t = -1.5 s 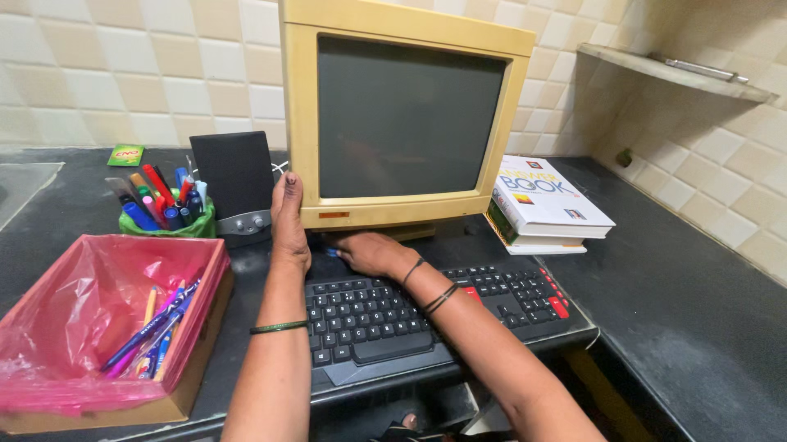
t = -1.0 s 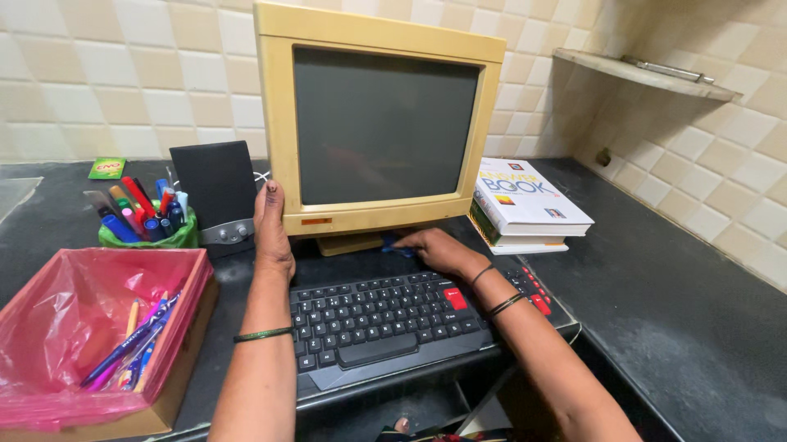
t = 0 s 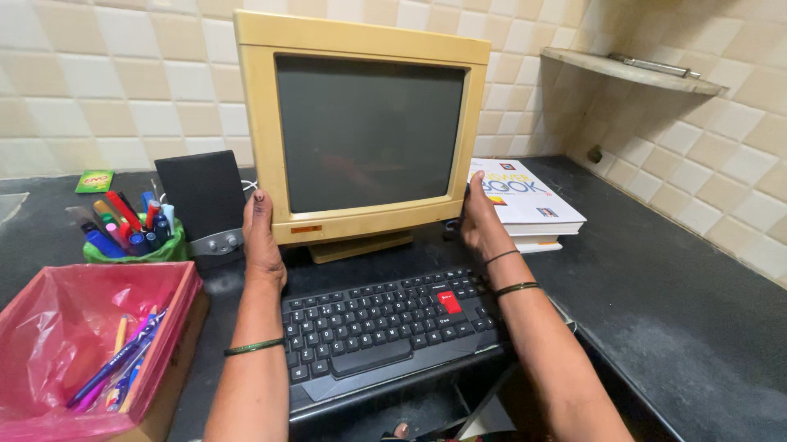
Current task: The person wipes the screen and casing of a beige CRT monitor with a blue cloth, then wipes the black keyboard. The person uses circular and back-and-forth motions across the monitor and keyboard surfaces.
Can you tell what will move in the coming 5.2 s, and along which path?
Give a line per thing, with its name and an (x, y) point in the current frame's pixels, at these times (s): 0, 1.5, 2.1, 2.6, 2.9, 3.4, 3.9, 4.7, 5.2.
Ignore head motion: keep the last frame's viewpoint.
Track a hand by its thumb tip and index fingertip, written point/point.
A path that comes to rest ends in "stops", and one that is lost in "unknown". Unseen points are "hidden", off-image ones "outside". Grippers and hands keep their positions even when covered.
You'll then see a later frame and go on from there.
blue cloth: (453, 227) (473, 190) (471, 106) (470, 20) (448, 26) (414, 23) (356, 14) outside (243, 111)
left hand: (257, 195)/(270, 185) (248, 193)/(267, 185) (257, 191)/(260, 180) (259, 191)/(259, 179) (261, 192)/(261, 181) (257, 192)/(262, 180) (257, 190)/(260, 180) (207, 204)/(254, 187) (197, 213)/(256, 185)
right hand: (479, 171)/(451, 177) (489, 153)/(461, 165) (514, 51)/(462, 67) outside/(457, 22) outside/(459, 25) outside/(419, 22) outside/(303, 40) (231, 80)/(247, 53) (233, 193)/(237, 151)

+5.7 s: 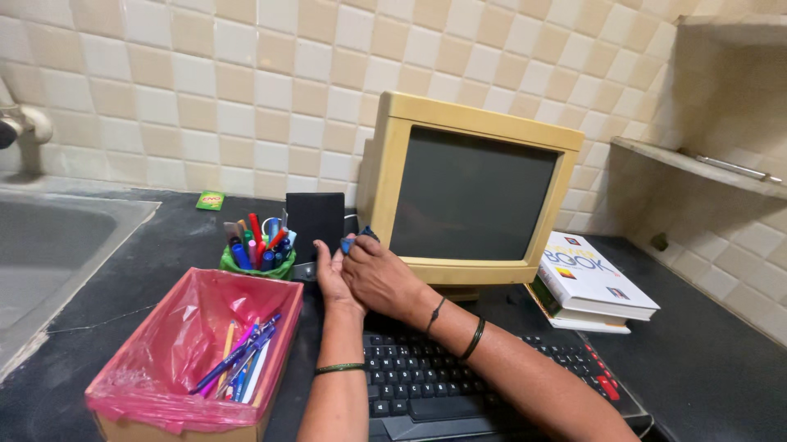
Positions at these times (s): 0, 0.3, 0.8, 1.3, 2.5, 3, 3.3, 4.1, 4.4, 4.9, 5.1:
blue cloth: (358, 241) (381, 262) (385, 253) (397, 134) (544, 129) (582, 149) (562, 201) (532, 276) (557, 257) (506, 264) (516, 266)
left hand: (314, 243)/(356, 234) (318, 242)/(357, 234) (318, 240)/(361, 229) (343, 237)/(363, 224) (386, 240)/(365, 224) stops
right hand: (355, 283)/(354, 270) (396, 303)/(366, 287) (386, 301)/(367, 258) (377, 180)/(375, 134) (530, 146)/(553, 113) (561, 164)/(596, 140) (547, 212)/(570, 196) (516, 286)/(517, 281) (560, 283)/(561, 266) (512, 299)/(510, 267) (519, 291)/(519, 266)

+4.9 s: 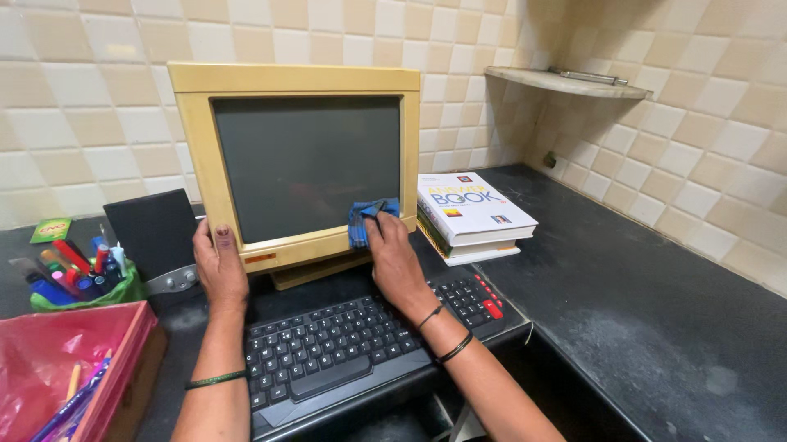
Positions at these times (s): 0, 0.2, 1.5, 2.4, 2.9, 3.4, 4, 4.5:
blue cloth: (370, 219) (380, 218) (369, 221) (280, 238) (373, 212) (375, 166) (367, 117) (314, 120)
left hand: (224, 228)/(211, 217) (225, 228)/(210, 218) (174, 236)/(213, 217) (190, 231)/(213, 219) (196, 229)/(212, 218) stops
right hand: (385, 251)/(374, 220) (390, 242)/(382, 217) (379, 235)/(373, 215) (305, 258)/(281, 236) (360, 242)/(380, 208) (362, 195)/(380, 159) (362, 139)/(370, 110) (309, 151)/(313, 112)

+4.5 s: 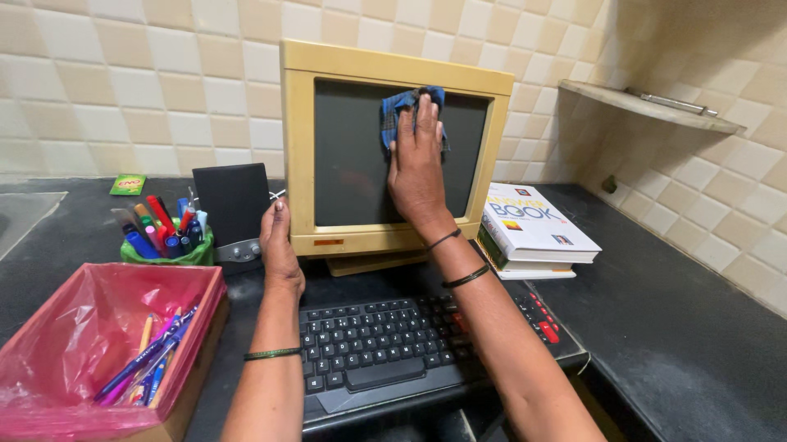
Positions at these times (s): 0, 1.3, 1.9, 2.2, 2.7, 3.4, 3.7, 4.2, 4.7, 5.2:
blue cloth: (407, 114) (326, 216) (316, 106) (292, 125) (300, 234) (332, 244) (338, 253) (374, 248) (442, 251) (468, 253)
left hand: (277, 203)/(289, 195) (270, 205)/(285, 196) (256, 209)/(285, 199) (254, 209)/(285, 197) (233, 217)/(275, 200) (241, 213)/(275, 202) (244, 212)/(276, 202) (248, 210)/(275, 201) stops
right hand: (395, 144)/(408, 106) (338, 240)/(321, 222) (344, 140)/(315, 112) (300, 157)/(275, 112) (321, 265)/(285, 245) (350, 276)/(313, 261) (355, 283)/(322, 268) (387, 274)/(356, 258) (467, 271)/(445, 256) (482, 275)/(466, 262)

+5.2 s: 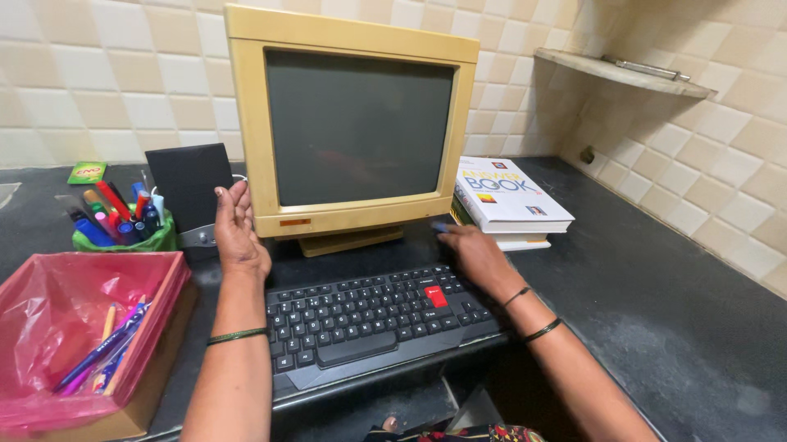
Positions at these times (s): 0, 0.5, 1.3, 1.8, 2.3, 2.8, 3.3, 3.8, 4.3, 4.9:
blue cloth: (441, 227) hidden hidden hidden hidden (363, 245) (432, 246) (522, 248) (495, 269) (487, 277)
left hand: (215, 192)/(246, 182) (218, 189)/(248, 182) (220, 190)/(249, 182) (218, 187)/(248, 179) (220, 189)/(250, 181) (219, 189)/(250, 180) (222, 190)/(253, 181) (222, 188)/(254, 180) (239, 247)/(235, 236) (279, 332)/(234, 301)
right hand: (455, 248)/(440, 237) (372, 246)/(400, 252) (287, 273)/(303, 252) (266, 243)/(265, 235) (271, 260)/(284, 253) (360, 262)/(364, 244) (404, 248)/(406, 241) (528, 254)/(524, 253) (483, 286)/(502, 263) (479, 301)/(492, 275)

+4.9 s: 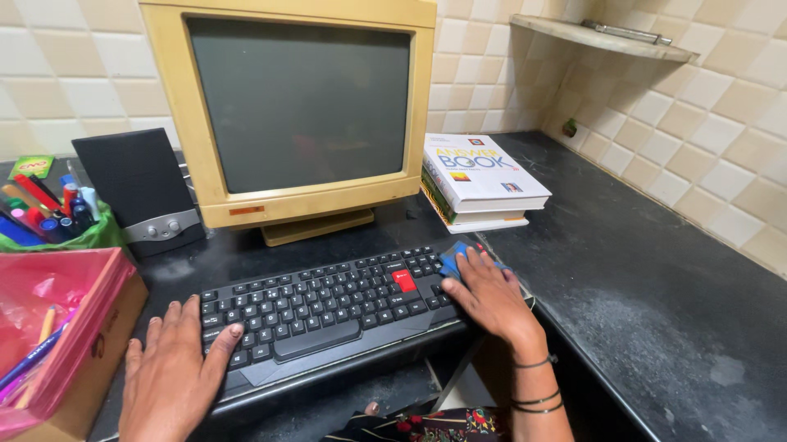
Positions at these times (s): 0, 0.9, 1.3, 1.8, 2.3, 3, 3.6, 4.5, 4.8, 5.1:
blue cloth: (457, 259) (439, 248) (422, 250) (403, 268) (370, 262) (328, 273) (283, 291) (250, 275) (213, 292) (196, 304)
left hand: (234, 327)/(187, 297) (239, 329)/(190, 300) (232, 323)/(187, 299) (239, 328)/(191, 299) (242, 331)/(191, 301) (245, 330)/(194, 300) (240, 325)/(191, 300) (202, 318)/(179, 294) (186, 318)/(170, 291) (179, 319)/(166, 289)
right hand: (449, 285)/(464, 257) (441, 262)/(443, 240) (418, 266)/(428, 240) (401, 298)/(407, 261) (366, 282)/(377, 246) (314, 300)/(332, 255) (276, 342)/(287, 273) (249, 299)/(262, 262) (222, 312)/(217, 281) (209, 318)/(197, 289)

